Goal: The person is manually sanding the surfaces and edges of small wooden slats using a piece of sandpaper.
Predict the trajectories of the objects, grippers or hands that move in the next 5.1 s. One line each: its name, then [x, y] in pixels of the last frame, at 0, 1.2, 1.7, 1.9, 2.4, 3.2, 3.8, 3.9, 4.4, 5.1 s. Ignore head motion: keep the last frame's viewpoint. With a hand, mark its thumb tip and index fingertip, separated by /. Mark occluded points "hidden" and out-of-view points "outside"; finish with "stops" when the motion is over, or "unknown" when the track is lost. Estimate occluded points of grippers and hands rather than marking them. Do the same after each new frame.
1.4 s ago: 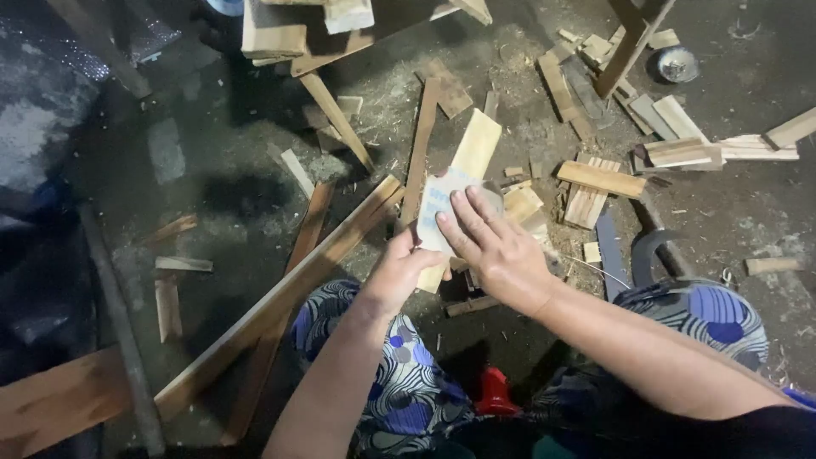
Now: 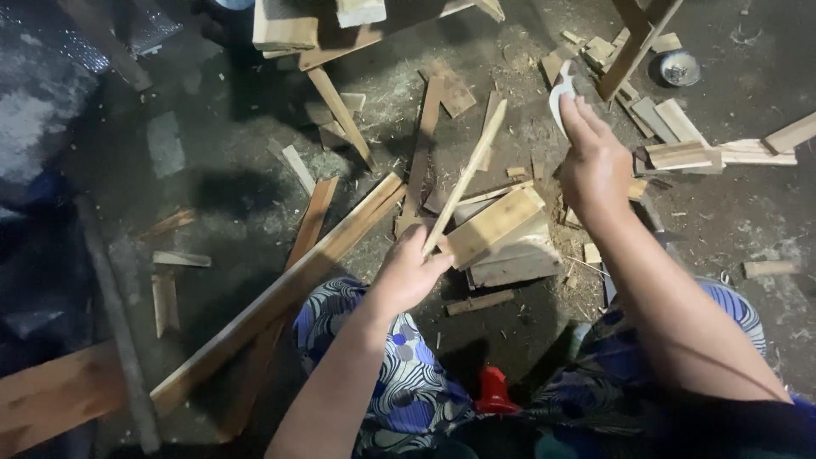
piece of sandpaper: [562, 102] [501, 145] [526, 129] [456, 207] [481, 161] [519, 122] [530, 118] [499, 150] [499, 147] [455, 204]
pale wooden slat: [464, 181] [469, 206] [476, 203] [468, 198] [468, 195] [472, 198] [472, 195] [465, 201] [467, 200] [460, 185]
left hand: [455, 259]/[445, 247] [466, 261]/[443, 217] [456, 258]/[453, 214] [447, 255]/[443, 219] [447, 256]/[441, 210] [446, 251]/[455, 210] [442, 253]/[446, 216] [439, 251]/[444, 219] [448, 251]/[449, 215] [436, 248]/[441, 224]
right hand: [583, 134]/[563, 94] [522, 178]/[489, 158] [525, 158]/[502, 137] [460, 241]/[440, 219] [496, 194]/[471, 178] [538, 157]/[505, 136] [540, 157]/[505, 128] [522, 194]/[485, 165] [509, 198]/[475, 170] [488, 238]/[430, 220]

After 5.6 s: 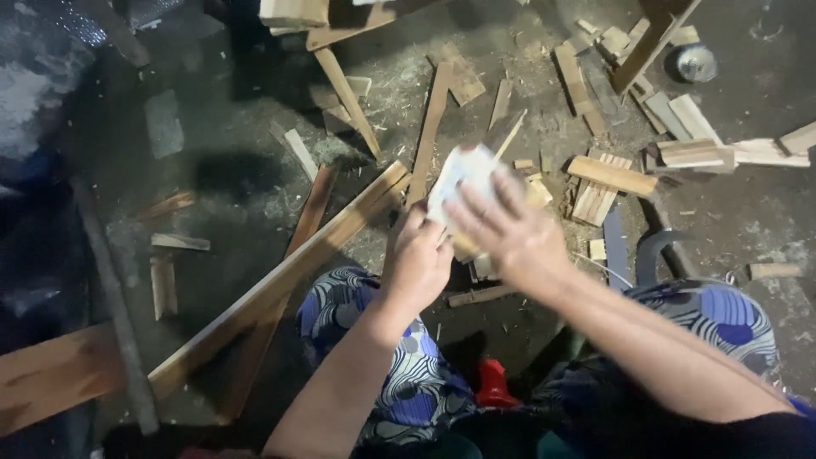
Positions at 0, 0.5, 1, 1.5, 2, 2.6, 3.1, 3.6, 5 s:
piece of sandpaper: [469, 186] [500, 147] [543, 113] [463, 200] [459, 199] [475, 175] [472, 173] [489, 160] [469, 192]
pale wooden slat: [479, 175] [476, 187] [494, 188] [465, 205] [460, 208] [462, 198] [464, 187] [463, 197] [450, 207]
left hand: [452, 237]/[452, 210] [456, 242]/[457, 207] [481, 244]/[449, 191] [460, 251]/[454, 224] [448, 257]/[449, 218] [452, 258]/[454, 211] [445, 258]/[455, 212] [443, 261]/[453, 204] [447, 230]/[448, 206]
right hand: [479, 218]/[449, 203] [523, 191]/[489, 162] [524, 143]/[519, 130] [480, 241]/[452, 223] [457, 250]/[445, 220] [474, 218]/[457, 198] [509, 217]/[458, 196] [512, 206]/[470, 187] [501, 233]/[453, 217]

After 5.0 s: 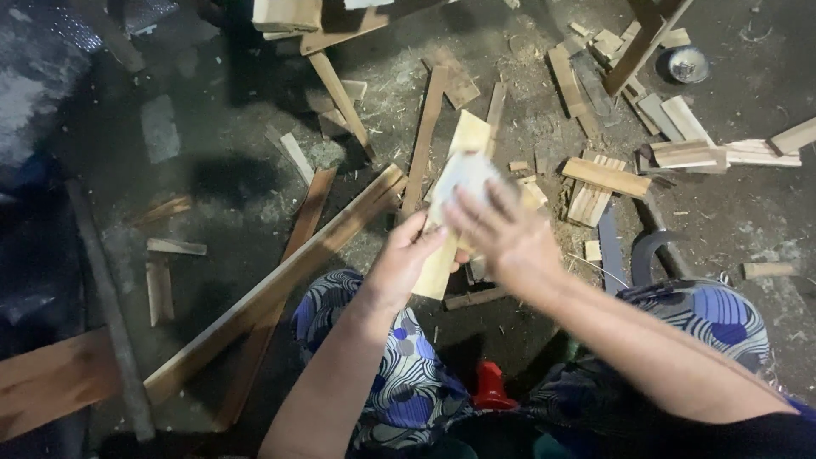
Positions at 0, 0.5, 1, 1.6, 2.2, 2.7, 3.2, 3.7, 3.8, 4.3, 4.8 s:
piece of sandpaper: [469, 191] [471, 181] [557, 107] [518, 129] [472, 185] [490, 157] [563, 101] [462, 253] [458, 259] [560, 245] [526, 195]
pale wooden slat: [450, 207] [445, 196] [478, 209] [467, 214] [461, 213] [451, 209] [489, 232] [412, 184] [421, 189] [494, 219] [511, 267]
left hand: [446, 230]/[447, 206] [433, 216]/[431, 198] [467, 231]/[471, 210] [450, 234]/[469, 244] [459, 261]/[470, 260] [465, 250]/[455, 213] [467, 267]/[473, 230] [449, 219]/[432, 213] [449, 216]/[434, 212] [416, 223]/[419, 199] [489, 304]/[497, 283]
right hand: [500, 233]/[453, 217] [497, 218]/[461, 208] [553, 145]/[531, 125] [525, 173]/[491, 154] [480, 225]/[453, 216] [515, 202]/[472, 182] [571, 155]/[555, 107] [475, 252]/[467, 239] [487, 247]/[482, 240] [574, 221]/[555, 199] [557, 193]/[551, 200]

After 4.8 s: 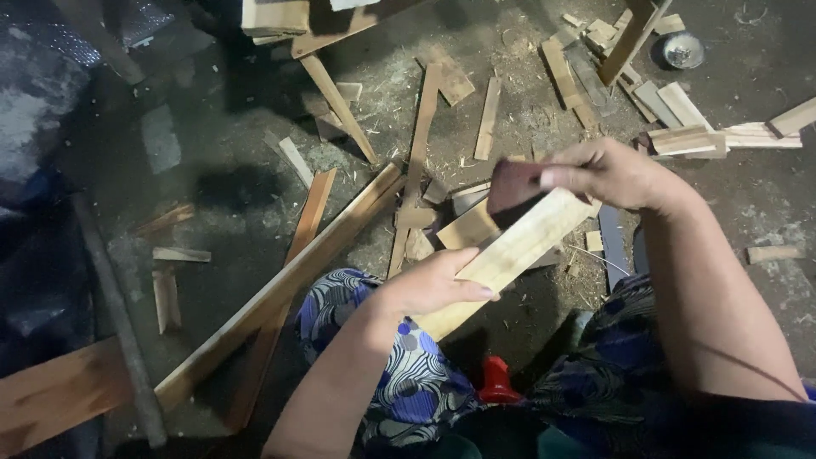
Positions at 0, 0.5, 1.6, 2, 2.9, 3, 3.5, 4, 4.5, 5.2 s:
piece of sandpaper: [518, 187] [467, 182] [512, 129] [506, 126] [503, 130] [523, 119] [458, 161] [479, 137] [465, 163] [527, 113]
pale wooden slat: [506, 260] [459, 228] [455, 216] [455, 213] [461, 211] [462, 207] [442, 210] [449, 209] [447, 217] [445, 208]
left hand: [486, 298]/[493, 277] [465, 263]/[467, 232] [452, 243]/[461, 237] [461, 265]/[431, 212] [460, 261]/[443, 222] [448, 255]/[442, 223] [430, 249]/[432, 207] [432, 247]/[440, 215] [453, 260]/[448, 228] [470, 258]/[436, 198]
right hand: [548, 185]/[543, 192] [507, 219]/[460, 206] [524, 165]/[495, 150] [525, 175]/[496, 153] [514, 168]/[485, 145] [523, 158]/[498, 137] [471, 216]/[444, 189] [504, 173]/[467, 153] [497, 205]/[457, 189] [529, 153]/[506, 131]

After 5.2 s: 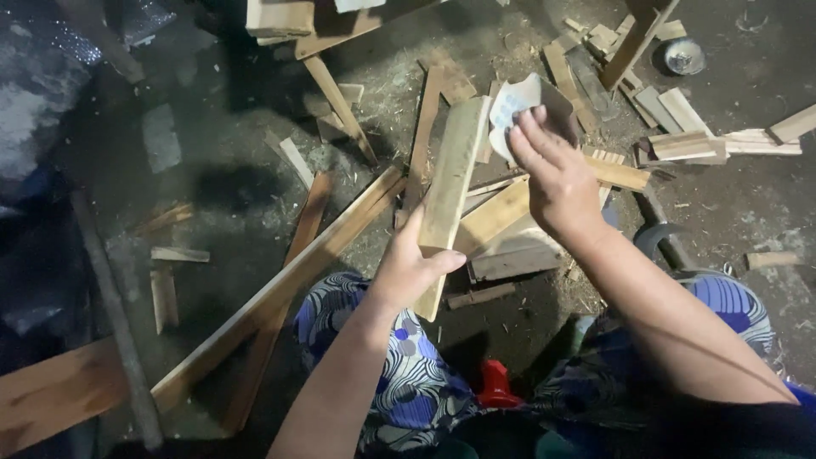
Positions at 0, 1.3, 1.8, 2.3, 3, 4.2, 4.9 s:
piece of sandpaper: [530, 115] [490, 134] [506, 130] [520, 117] [465, 154] [616, 160] [607, 163]
pale wooden slat: [446, 208] [461, 227] [456, 227] [449, 228] [444, 259] [498, 220] [506, 222]
left hand: [471, 259]/[437, 198] [450, 273]/[461, 232] [444, 269]/[453, 222] [469, 273]/[437, 207] [450, 272]/[463, 245] [486, 255]/[472, 213] [494, 267]/[472, 224]
right hand: [532, 154]/[508, 132] [512, 176]/[482, 149] [518, 171]/[489, 151] [520, 156]/[494, 135] [497, 197]/[464, 178] [634, 193]/[592, 170] [633, 192]/[578, 169]

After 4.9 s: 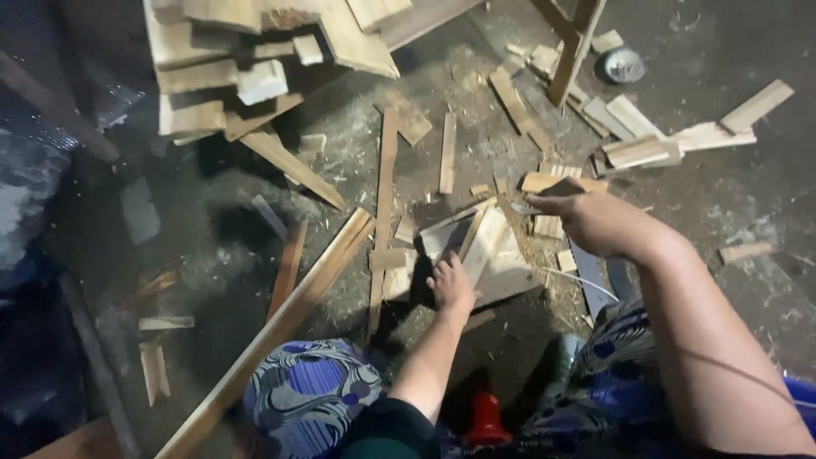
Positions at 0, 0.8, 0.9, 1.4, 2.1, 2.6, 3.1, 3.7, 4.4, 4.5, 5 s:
piece of sandpaper: [551, 195] [554, 198] [555, 195] [564, 187] [510, 225] [502, 220] [498, 217] [526, 212] [581, 166] [575, 170] [585, 161]
pale wooden slat: [481, 250] [485, 249] [484, 245] [492, 244] outside outside outside outside hidden hidden hidden
orange-tan wooden slat: [468, 238] [472, 246] [472, 243] [469, 249] outside outside outside outside hidden hidden hidden
stack of light wooden slats: hidden hidden hidden hidden outside outside outside outside [476, 250] stops
left hand: [478, 294]/[450, 254] [448, 269]/[446, 266] [447, 268]/[446, 263] [478, 280]/[476, 275] outside outside outside [536, 13]/outside [455, 267]/[456, 236] [450, 265]/[447, 240] [436, 277]/[431, 258]
right hand: [580, 222]/[525, 202] [568, 219]/[529, 204] [578, 220]/[534, 207] [594, 203]/[558, 184] [532, 238]/[496, 227] [532, 232]/[490, 221] [534, 234]/[492, 222] [539, 219]/[509, 217] [592, 190]/[553, 166] [592, 191]/[554, 170] [588, 185]/[555, 169]

